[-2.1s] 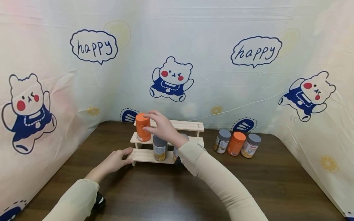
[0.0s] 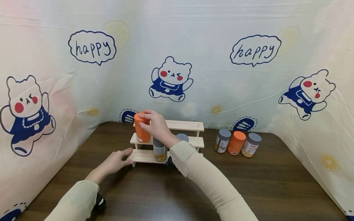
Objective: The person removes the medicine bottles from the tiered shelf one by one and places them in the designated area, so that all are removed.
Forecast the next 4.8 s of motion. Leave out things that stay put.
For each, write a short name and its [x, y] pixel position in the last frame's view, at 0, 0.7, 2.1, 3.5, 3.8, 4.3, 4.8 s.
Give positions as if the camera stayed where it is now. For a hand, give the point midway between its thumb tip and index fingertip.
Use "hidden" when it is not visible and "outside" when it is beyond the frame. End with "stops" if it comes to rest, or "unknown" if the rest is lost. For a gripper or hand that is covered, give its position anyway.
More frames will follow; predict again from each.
orange medicine bottle: [143, 128] [141, 124] [187, 117] [222, 138] [223, 143] [225, 150] [226, 151]
right hand: [134, 120] [134, 115] [186, 107] [221, 130] [221, 137] [223, 144] [223, 147]

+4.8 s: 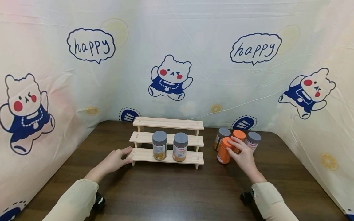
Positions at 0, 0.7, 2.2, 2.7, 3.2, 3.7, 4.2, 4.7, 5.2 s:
right hand: [223, 146] [224, 147] [213, 133] [196, 132] [182, 137] [174, 142] [173, 143] [173, 142] [176, 141]

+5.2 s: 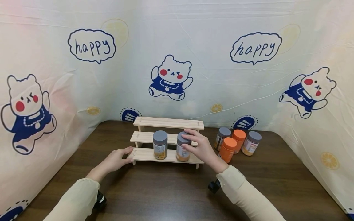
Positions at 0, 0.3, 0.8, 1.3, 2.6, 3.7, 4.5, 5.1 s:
gray bottle with orange and white label: [184, 147] [189, 144] [203, 137] [220, 133] [251, 144] [243, 154] stops
right hand: [176, 141] [183, 137] [199, 130] [218, 125] [247, 136] [239, 148] [239, 148] [239, 145]

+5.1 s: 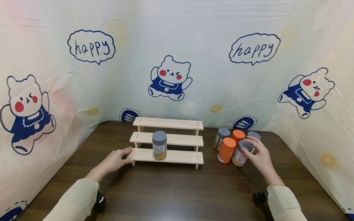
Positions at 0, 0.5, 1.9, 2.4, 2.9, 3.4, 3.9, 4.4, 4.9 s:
gray bottle with yellow and white label: [159, 145] [159, 145] [159, 145] [159, 145] [160, 146] [160, 146] [159, 146] [166, 143] [175, 138]
right hand: [238, 145] [232, 134] [175, 129] [160, 136] [153, 141] [152, 141] [153, 140] [159, 136] [171, 131]

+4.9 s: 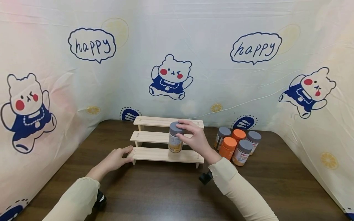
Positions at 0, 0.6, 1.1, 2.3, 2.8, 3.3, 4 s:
gray bottle with yellow and white label: [176, 138] [189, 133] [205, 128] [254, 127] [269, 137] [264, 149] [258, 156]
right hand: [172, 130] [185, 126] [204, 120] [256, 119] [273, 128] [265, 141] [257, 150]

